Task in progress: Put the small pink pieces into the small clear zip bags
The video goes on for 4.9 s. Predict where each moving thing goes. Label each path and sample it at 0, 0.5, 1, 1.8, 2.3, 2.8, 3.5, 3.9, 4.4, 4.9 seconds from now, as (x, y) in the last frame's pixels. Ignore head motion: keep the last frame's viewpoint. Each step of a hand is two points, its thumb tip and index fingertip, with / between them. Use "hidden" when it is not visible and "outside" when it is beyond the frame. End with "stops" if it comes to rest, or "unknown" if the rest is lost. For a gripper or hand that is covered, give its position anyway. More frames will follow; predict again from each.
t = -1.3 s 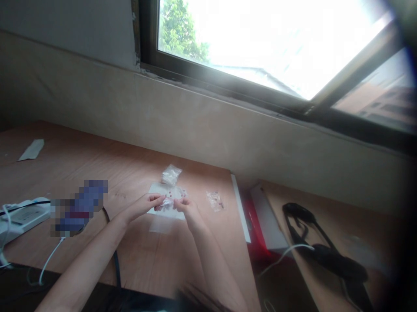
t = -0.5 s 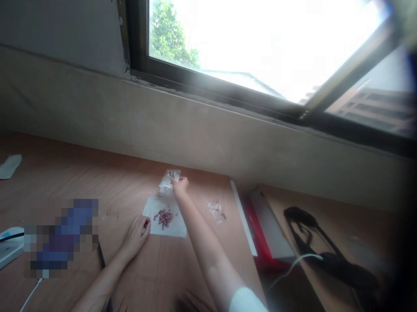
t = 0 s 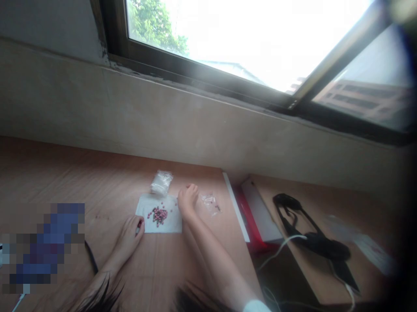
small clear zip bag: (210, 205) (216, 213) (168, 230) (159, 237) (161, 229) (161, 231) (164, 232) (154, 231) (138, 228) (141, 222)
left hand: (143, 223)/(145, 223) (142, 224)/(143, 225) (166, 235)/(172, 230) (163, 234)/(163, 234) (165, 225)/(165, 226) unknown
right hand: (184, 189)/(187, 186) (211, 210)/(206, 208) (173, 227)/(170, 231) (163, 228)/(160, 238) (165, 223)/(161, 230) (169, 224)/(169, 235) (168, 224)/(164, 226) (164, 228)/(160, 227) (150, 226)/(153, 225) (152, 224)/(154, 226)

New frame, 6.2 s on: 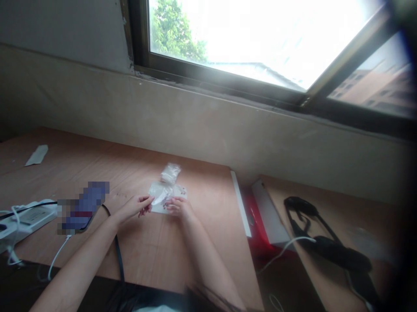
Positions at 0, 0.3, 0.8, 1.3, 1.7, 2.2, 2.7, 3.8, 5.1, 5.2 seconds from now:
small clear zip bag: (161, 200) (167, 202) (171, 204) (170, 212) (165, 217) (169, 219) (165, 220) hidden hidden hidden
left hand: (155, 199)/(151, 208) (155, 197)/(158, 199) (170, 199)/(168, 206) (169, 198)/(168, 205) (170, 198)/(169, 206) (167, 200)/(166, 206) (163, 201)/(164, 207) (153, 202)/(151, 209) (148, 214)/(150, 217) (148, 214)/(150, 217)
right hand: (172, 199)/(172, 200) (180, 196)/(178, 195) (181, 198)/(181, 202) (177, 197)/(176, 202) (172, 197)/(170, 203) (175, 198)/(176, 205) (175, 203)/(175, 210) (191, 172)/(190, 175) (201, 226)/(199, 233) (201, 226)/(199, 233)

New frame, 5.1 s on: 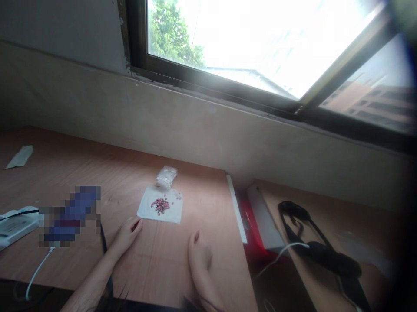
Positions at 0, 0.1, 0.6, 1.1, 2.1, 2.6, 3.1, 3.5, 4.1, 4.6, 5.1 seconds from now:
small clear zip bag: hidden hidden hidden hidden hidden hidden hidden hidden (167, 173) (186, 173) (165, 217)
left hand: (142, 221)/(144, 224) (142, 221)/(144, 224) (141, 222)/(144, 224) (141, 221)/(143, 224) (141, 222)/(142, 227) (142, 220)/(142, 226) (141, 210)/(139, 220) (141, 211)/(140, 220) (141, 210)/(140, 220) (141, 208)/(141, 216) (154, 216)/(156, 215)
right hand: (197, 233)/(195, 240) (196, 233)/(195, 240) (196, 233)/(195, 240) (195, 233)/(195, 239) (195, 233)/(195, 239) (197, 226)/(194, 234) (184, 195)/(182, 200) (175, 188)/(174, 189) (167, 177)/(166, 179) (193, 176)/(190, 178) (180, 210)/(177, 214)

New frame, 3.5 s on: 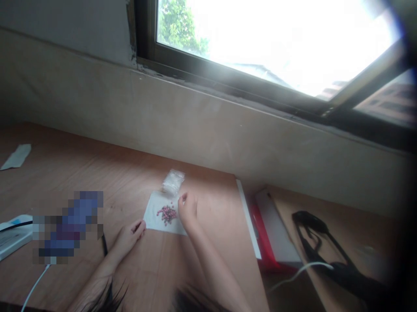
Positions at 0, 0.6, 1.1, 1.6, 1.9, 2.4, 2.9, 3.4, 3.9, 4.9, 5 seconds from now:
small clear zip bag: hidden (174, 180) (198, 184) (174, 235) (174, 232) (169, 228) (165, 244) (165, 244) (167, 237) (170, 235) (167, 239)
left hand: (146, 223)/(144, 232) (146, 222)/(144, 232) (146, 220)/(146, 228) (163, 237)/(164, 233) (165, 238)/(166, 237) (168, 238)/(170, 237) (168, 245)/(171, 243) (171, 239)/(168, 243) (172, 237)/(173, 238) (170, 241)/(179, 224) (172, 253)/(180, 225)
right hand: (183, 197)/(181, 197) (175, 184)/(173, 185) (206, 188)/(202, 189) (190, 226)/(187, 229) (182, 238)/(185, 238) (169, 232)/(166, 235) (170, 234)/(169, 242) (169, 234)/(167, 241) (174, 234)/(170, 241) (180, 230)/(178, 238) (179, 230)/(176, 238)

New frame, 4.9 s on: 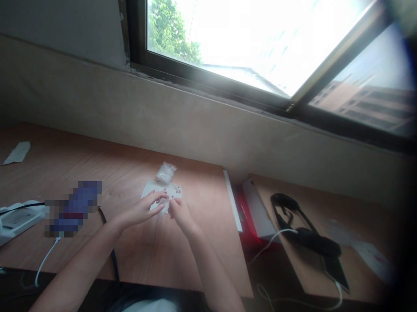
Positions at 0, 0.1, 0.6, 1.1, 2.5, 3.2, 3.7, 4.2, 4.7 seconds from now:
small clear zip bag: (164, 205) (161, 209) (160, 199) (159, 197) (156, 198) (154, 197) stops
left hand: (163, 209)/(171, 197) (165, 217)/(172, 197) (160, 205)/(162, 193) (160, 203)/(161, 192) (158, 203)/(157, 192) stops
right hand: (172, 203)/(170, 208) (171, 203)/(169, 208) (181, 195)/(180, 191) (183, 192)/(180, 193) (180, 190)/(178, 190) (182, 186)/(179, 187) (183, 185)/(181, 186) (170, 192)/(169, 191) (171, 191)/(170, 193)

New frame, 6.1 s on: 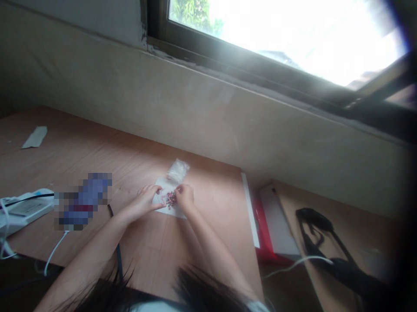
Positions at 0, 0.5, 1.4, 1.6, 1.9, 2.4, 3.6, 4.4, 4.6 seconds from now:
small clear zip bag: (161, 198) (160, 196) (162, 198) (162, 198) (162, 198) (164, 199) (175, 217) (177, 214) (176, 214)
left hand: (163, 203)/(162, 192) (164, 201)/(162, 190) (164, 203)/(162, 192) (165, 203)/(163, 193) (164, 204)/(163, 193) (168, 204)/(166, 193) (168, 204)/(168, 209) (172, 203)/(173, 203) (172, 203)/(173, 203)
right hand: (179, 190)/(177, 190) (170, 192)/(169, 191) (179, 196)/(178, 198) (181, 193)/(179, 195) (182, 192)/(180, 190) (173, 195)/(171, 196) (189, 208)/(185, 208) (191, 204)/(187, 206) (189, 205)/(185, 204)

